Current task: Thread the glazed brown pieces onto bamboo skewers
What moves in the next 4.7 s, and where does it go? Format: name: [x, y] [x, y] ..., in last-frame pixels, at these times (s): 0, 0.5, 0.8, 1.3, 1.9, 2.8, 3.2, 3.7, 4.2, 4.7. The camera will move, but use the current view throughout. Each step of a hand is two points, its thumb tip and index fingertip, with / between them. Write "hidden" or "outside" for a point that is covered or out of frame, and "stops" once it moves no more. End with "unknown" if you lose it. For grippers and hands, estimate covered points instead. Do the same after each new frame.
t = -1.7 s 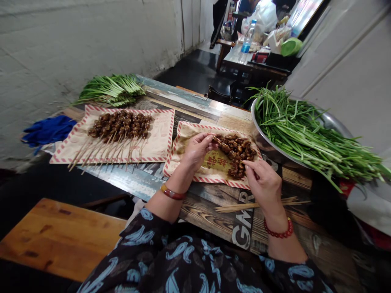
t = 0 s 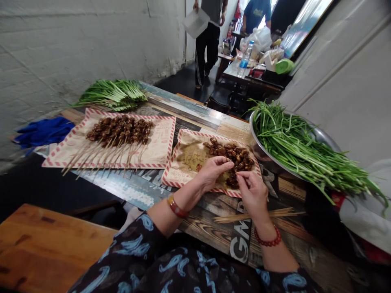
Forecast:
bamboo skewer loaded with glazed pieces: [232, 169] [229, 165] [230, 167] [231, 167] [227, 164] [226, 166] [228, 168] [232, 167] [231, 161] [230, 162]
left hand: [236, 163]/[230, 166] [224, 151]/[223, 153] [226, 153]/[226, 154] [224, 151]/[226, 149] [214, 143]/[215, 141] [216, 145]/[220, 146] [220, 148]/[223, 149] [226, 153]/[228, 152] [227, 154]/[230, 151] [230, 158]/[233, 157]

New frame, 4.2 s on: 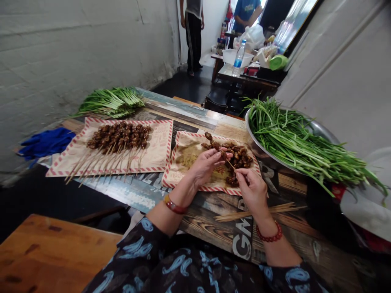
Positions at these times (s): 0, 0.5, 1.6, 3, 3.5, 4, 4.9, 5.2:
bamboo skewer loaded with glazed pieces: [227, 160] [227, 161] [223, 162] [158, 135] [147, 150] stops
left hand: [223, 153]/[227, 151] [226, 157]/[230, 156] [203, 141]/[208, 139] unknown
right hand: [239, 173]/[235, 173] [238, 174]/[235, 175] [236, 176]/[234, 177] [160, 141]/[170, 146] [143, 161]/[149, 161] [191, 147]/[197, 149] [229, 209]/[229, 211] [234, 192]/[229, 191]

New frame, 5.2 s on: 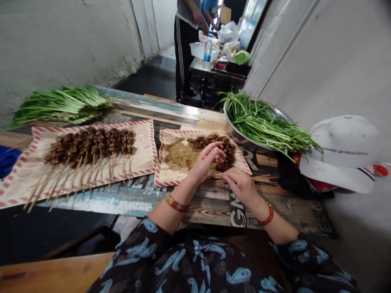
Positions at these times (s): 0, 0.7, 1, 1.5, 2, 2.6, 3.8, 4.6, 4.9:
left hand: [218, 147]/[222, 143] [200, 141]/[217, 143] [198, 141]/[215, 142] [197, 141]/[213, 143] [199, 141]/[213, 144] [200, 141]/[214, 143] [202, 138]/[220, 141] [204, 150]/[221, 148] [199, 151]/[217, 150]
right hand: [226, 176]/[221, 177] [218, 171]/[219, 167] [218, 172]/[216, 172] [220, 172]/[218, 178] [218, 171]/[216, 177] [217, 170]/[215, 174] [222, 167]/[222, 168] [222, 172]/[224, 159] [219, 178]/[220, 160]

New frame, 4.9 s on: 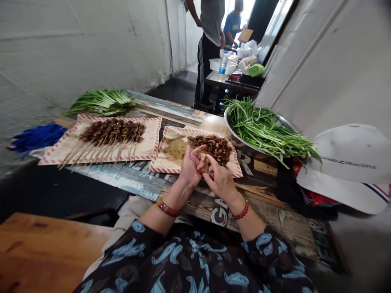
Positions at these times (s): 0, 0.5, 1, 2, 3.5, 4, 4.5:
bare bamboo skewer: hidden [201, 171] [200, 167] [184, 161] [230, 185] [231, 186] [225, 186]
left hand: [189, 144]/[206, 146] [163, 140]/[182, 139] [148, 141]/[168, 135] [104, 134]/[141, 127] [147, 135]/[169, 134] [147, 138]/[169, 136] [147, 140]/[167, 135]
right hand: [205, 173]/[207, 155] [203, 175]/[203, 174] [206, 172]/[205, 174] [210, 175]/[212, 168] [238, 191]/[233, 187] [238, 190]/[235, 187] [232, 195]/[228, 195]

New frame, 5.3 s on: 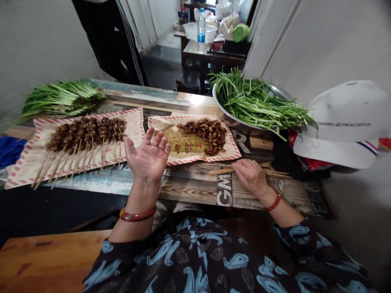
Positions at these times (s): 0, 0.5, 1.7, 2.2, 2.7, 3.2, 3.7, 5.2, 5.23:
bare bamboo skewer: [230, 166] [231, 167] [228, 132] [237, 135] [232, 135] [220, 133] [243, 150] [205, 159] [207, 156]
left hand: [123, 137]/[150, 130] [125, 140]/[147, 132] [163, 110]/[167, 110] [180, 115]/[178, 109] [175, 115]/[173, 110] [172, 117]/[171, 112] [167, 116]/[165, 110] [162, 120]/[159, 113] [162, 120]/[159, 113]
right hand: [235, 169]/[231, 167] [237, 171]/[232, 169] [229, 135]/[223, 129] [236, 136]/[230, 133] [228, 137]/[221, 133] [215, 133]/[209, 132] [240, 149]/[233, 145] [205, 160]/[197, 156] [206, 158]/[199, 153]

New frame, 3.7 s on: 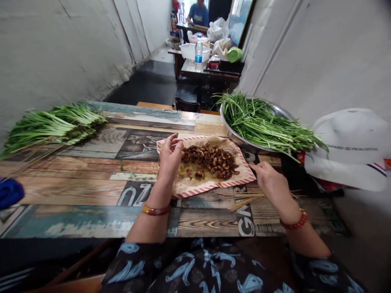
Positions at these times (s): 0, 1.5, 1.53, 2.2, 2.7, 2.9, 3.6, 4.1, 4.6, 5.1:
bare bamboo skewer: [260, 172] [224, 185] [225, 181] [212, 157] [240, 153] [235, 152] [233, 154] [226, 159] [227, 159] [221, 164]
left hand: [182, 142]/[178, 135] [176, 146]/[172, 138] [176, 146]/[172, 138] [174, 146]/[170, 138] [195, 158]/[196, 152] [204, 165]/[205, 159] [213, 168]/[214, 165] [199, 156]/[197, 151] [196, 154]/[194, 151] [195, 153]/[195, 151]
right hand: [257, 171]/[248, 166] [225, 186]/[214, 181] [225, 183]/[216, 178] [206, 157]/[201, 158] [241, 156]/[233, 150] [238, 155]/[231, 149] [238, 158]/[229, 153] [232, 164]/[224, 156] [232, 164]/[224, 156] [226, 169]/[216, 162]

